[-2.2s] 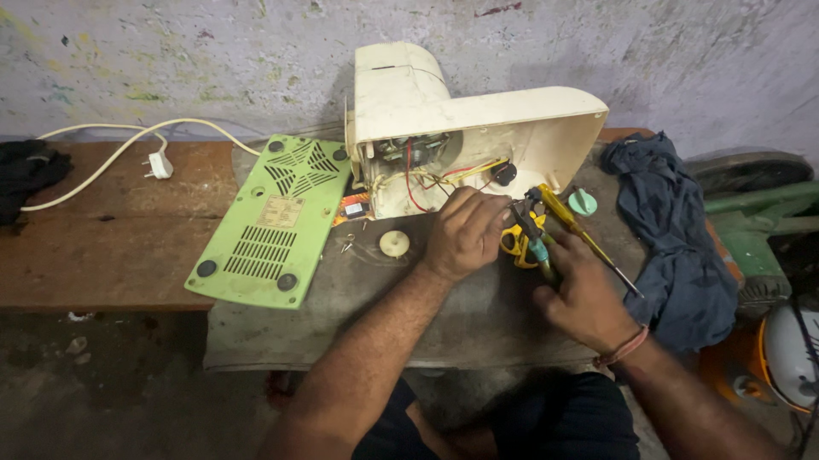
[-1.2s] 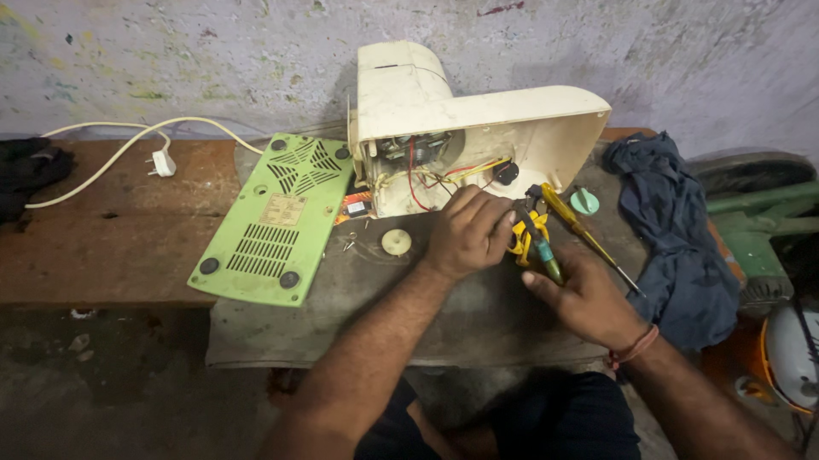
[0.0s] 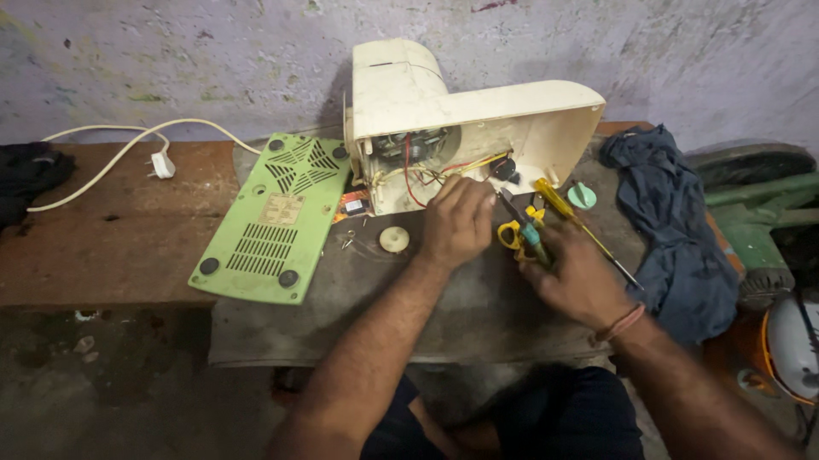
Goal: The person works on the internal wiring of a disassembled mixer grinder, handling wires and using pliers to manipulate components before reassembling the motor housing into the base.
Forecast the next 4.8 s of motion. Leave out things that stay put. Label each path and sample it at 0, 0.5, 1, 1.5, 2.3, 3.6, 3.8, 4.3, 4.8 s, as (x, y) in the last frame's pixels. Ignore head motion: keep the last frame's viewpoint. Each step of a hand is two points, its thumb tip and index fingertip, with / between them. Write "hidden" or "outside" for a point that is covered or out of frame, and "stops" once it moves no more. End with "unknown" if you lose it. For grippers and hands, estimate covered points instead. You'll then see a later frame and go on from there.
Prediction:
green-handled pliers: (527, 233) (630, 203) (622, 223) (622, 223) (622, 223) (622, 223) (622, 223) (622, 223) (614, 215)
yellow-handled screwdriver: (572, 217) (572, 217) (577, 216) (639, 213) (623, 210) (623, 210) (626, 203) (639, 178) (624, 213)
small black switch: (513, 178) (487, 156) (483, 155) (499, 170) (516, 187) (506, 198) (504, 199) (507, 195) (508, 188)
left hand: (487, 195)/(488, 191) (473, 181)/(469, 180) (471, 181)/(467, 180) (483, 188)/(478, 182) (487, 196)/(486, 192) (497, 203)/(503, 198) (485, 192)/(488, 186) stops
right hand: (525, 268)/(534, 231) (624, 229)/(646, 220) (592, 227)/(600, 222) (634, 233)/(652, 223) (539, 216)/(548, 202) (504, 210)/(499, 214) (570, 187)/(589, 177) (645, 185)/(659, 189) (609, 236)/(632, 222)

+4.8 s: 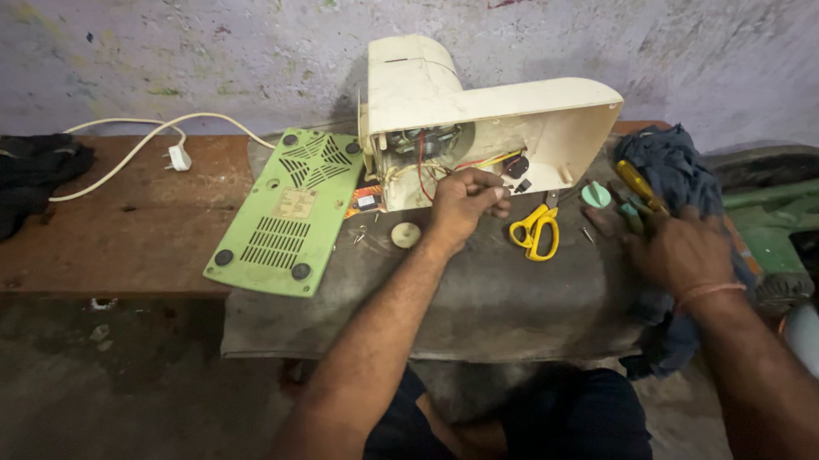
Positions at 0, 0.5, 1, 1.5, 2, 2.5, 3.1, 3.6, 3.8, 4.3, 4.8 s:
green-handled pliers: (632, 211) (663, 190) (535, 204) (523, 207) (524, 210) (534, 210) (528, 220) (526, 223) (529, 224) (603, 209) (655, 219)
small black switch: (522, 187) (514, 174) (518, 167) (515, 166) (513, 164) (529, 156) (536, 166) (527, 170) (526, 171) (608, 155) (603, 181)
left hand: (498, 191)/(499, 184) (494, 185)/(499, 176) (484, 178)/(484, 172) (487, 178)/(488, 176) (490, 180)/(492, 177) (497, 164)/(510, 169) (503, 165)/(513, 176) (500, 173)/(507, 182) (504, 192)/(502, 196) (483, 208)/(487, 212) (481, 212)/(486, 213)
right hand: (623, 236)/(647, 223) (649, 226)/(648, 231) (542, 248)/(545, 204) (534, 249)/(534, 206) (521, 241)/(534, 242) (521, 241)/(525, 235) (522, 253)/(513, 261) (522, 252)/(515, 258) (528, 256)/(525, 262) (595, 243)/(582, 253) (657, 258)/(692, 239)

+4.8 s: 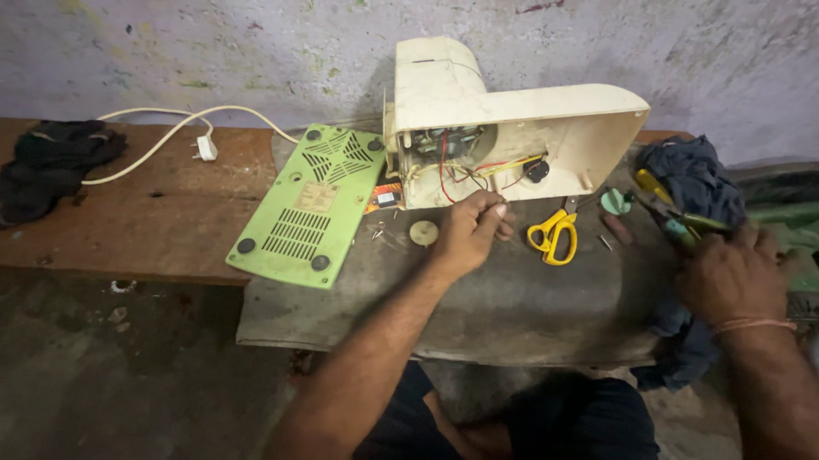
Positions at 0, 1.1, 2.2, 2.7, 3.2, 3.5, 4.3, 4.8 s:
cream mixer grinder housing: (504, 128) (504, 128) (519, 126) (536, 107) (532, 103) (531, 105) (527, 95) (537, 104)
yellow-handled screwdriver: (660, 192) (660, 192) (660, 192) (660, 192) (660, 192) (660, 192) (655, 175) (692, 218)
left hand: (501, 209)/(505, 211) (508, 225)/(503, 219) (444, 111)/(440, 97) (474, 45)/(453, 34) (458, 40)/(431, 33) (462, 52)/(433, 41) (464, 36)/(437, 24) (486, 39)/(455, 23)
right hand: (677, 264)/(714, 246) (602, 249)/(595, 230) (610, 231)/(609, 215) (609, 234)/(609, 222) (609, 233)/(610, 221) (603, 233)/(604, 215) (635, 180)/(653, 165) (626, 237)/(672, 220)

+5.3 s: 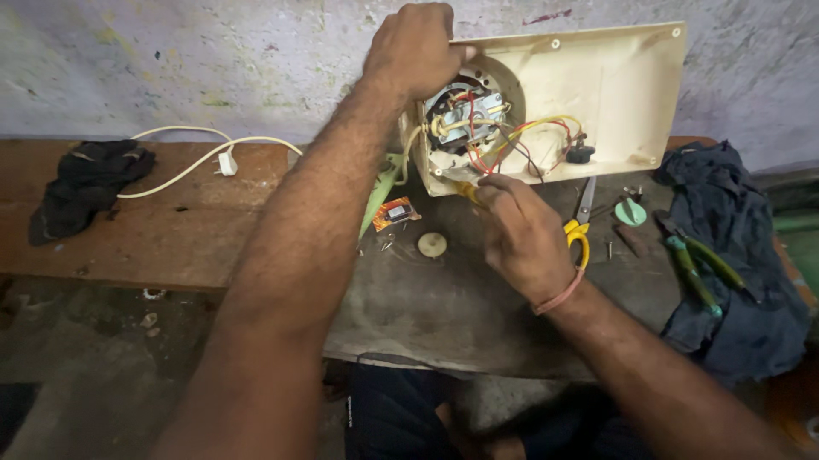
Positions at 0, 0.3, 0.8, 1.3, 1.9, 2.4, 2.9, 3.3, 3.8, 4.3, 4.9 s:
cream mixer grinder housing: (531, 110) (527, 108) (525, 105) (521, 100) (520, 98) (520, 98) (521, 97) (522, 98) (523, 102) (526, 102) (529, 111)
yellow-handled screwdriver: (471, 192) (457, 184) (451, 183) (453, 169) (450, 167) (449, 171) (451, 175) (449, 177) (453, 176) (459, 180) (656, 187)
left hand: (472, 53)/(445, 38) (466, 51)/(439, 37) (462, 49)/(435, 38) (462, 47)/(431, 35) (458, 46)/(429, 33) (459, 47)/(426, 32) (460, 46)/(426, 32) (461, 46)/(428, 37) (461, 49)/(428, 36) (464, 50)/(431, 40) (466, 59)/(436, 48)
right hand: (489, 218)/(479, 193) (478, 211)/(469, 186) (466, 220)/(460, 194) (461, 183)/(472, 171) (466, 188)/(464, 175) (462, 209)/(460, 179) (464, 205)/(458, 181) (466, 202)/(457, 174) (463, 203)/(457, 177) (475, 218)/(460, 187) (677, 215)/(708, 216)

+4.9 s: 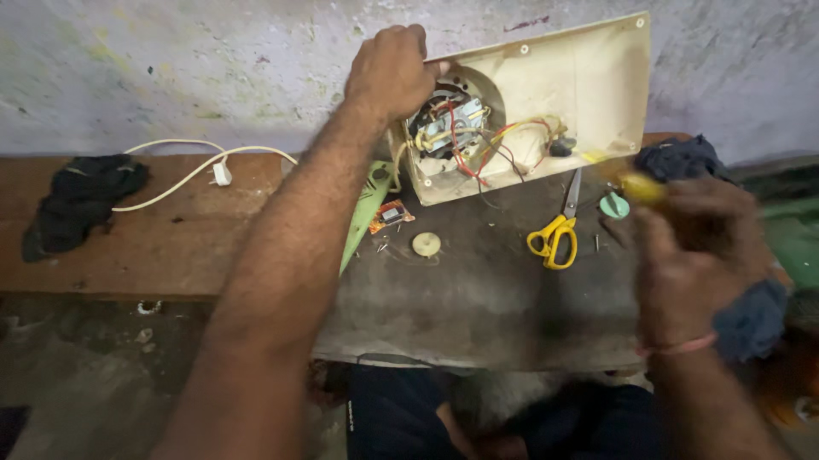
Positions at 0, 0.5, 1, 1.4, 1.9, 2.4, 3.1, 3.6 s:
cream mixer grinder housing: (511, 112) (519, 118) (525, 131) (530, 128) (503, 139) (493, 162) (489, 179) (505, 112)
yellow-handled screwdriver: (627, 179) (609, 183) (553, 173) (575, 178) (554, 196) hidden hidden (569, 158)
left hand: (448, 65)/(419, 56) (448, 78)/(421, 67) (446, 110)/(424, 105) (416, 148)/(421, 129) (409, 187)/(403, 169) (387, 157)/(372, 139) (404, 119)/(389, 105) (413, 86)/(429, 106)
right hand: (650, 205)/(677, 204) (564, 186)/(548, 198) (511, 189)/(507, 188) (518, 191)/(518, 195) (522, 198)/(529, 183) (519, 206)/(524, 185) (517, 209)/(519, 193) (545, 169)/(553, 192)

